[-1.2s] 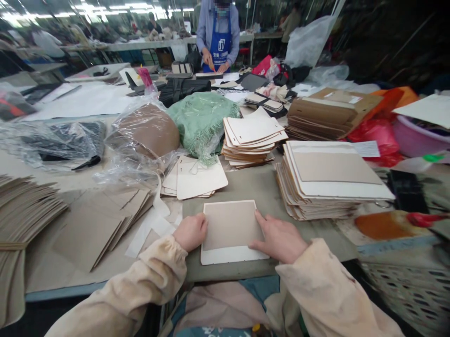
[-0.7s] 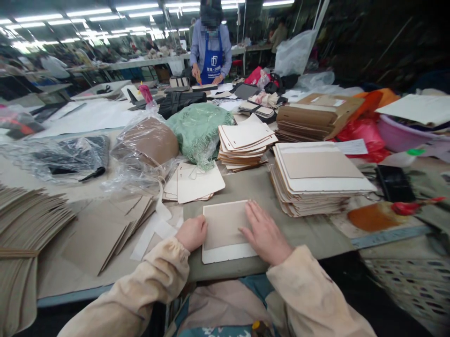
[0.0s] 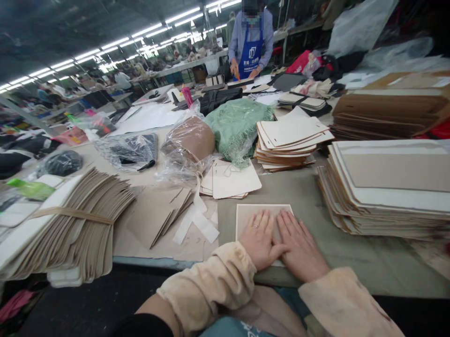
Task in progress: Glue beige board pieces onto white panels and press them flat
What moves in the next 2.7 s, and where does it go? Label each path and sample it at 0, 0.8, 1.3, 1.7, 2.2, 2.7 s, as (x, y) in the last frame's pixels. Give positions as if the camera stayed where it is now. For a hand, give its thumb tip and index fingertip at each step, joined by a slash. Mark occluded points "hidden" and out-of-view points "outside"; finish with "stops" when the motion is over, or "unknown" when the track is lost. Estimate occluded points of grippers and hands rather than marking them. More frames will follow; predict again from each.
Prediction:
amber glue bottle with red nozzle: outside outside (424, 251) (348, 242) (273, 233) (263, 230)
left hand: (289, 249)/(276, 217) (251, 237)/(254, 214) (248, 247)/(251, 229) (245, 253)/(250, 243) stops
right hand: (278, 237)/(278, 218) outside unknown

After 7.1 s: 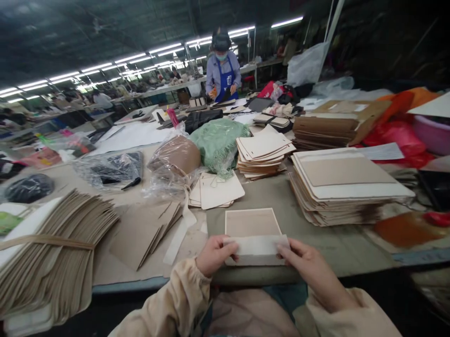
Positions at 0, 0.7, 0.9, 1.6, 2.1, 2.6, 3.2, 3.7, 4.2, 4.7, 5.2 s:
translucent white strip: (256, 245) (249, 217) stops
left hand: (240, 244)/(237, 256) (231, 219)/(229, 224) (232, 218)/(229, 222) (229, 236)/(233, 231) (231, 251)/(236, 249) (231, 252)/(236, 249) (228, 248)/(235, 245) (229, 232)/(234, 218) (230, 232)/(234, 221) stops
right hand: (277, 247)/(274, 254) (270, 217)/(272, 222) (269, 217)/(272, 223) (264, 224)/(266, 206) (232, 241)/(230, 224) (229, 241)/(229, 224) (230, 239)/(228, 223) (231, 239)/(228, 221) (242, 234)/(245, 215) (255, 233)/(262, 215) (256, 233)/(262, 216)

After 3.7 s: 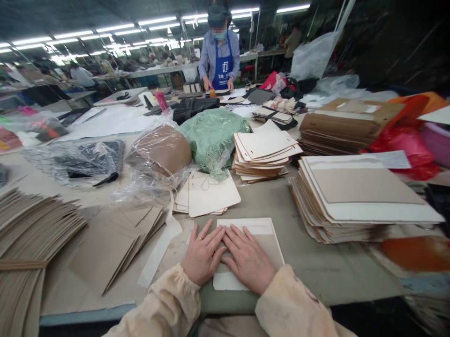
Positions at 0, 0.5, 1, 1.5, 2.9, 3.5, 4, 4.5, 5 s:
right hand: (223, 257)/(221, 233) (236, 251)/(240, 226) (251, 248)/(260, 227) (253, 248)/(260, 227) (257, 241)/(263, 221) (259, 244)/(267, 223) (258, 248)/(261, 226) stops

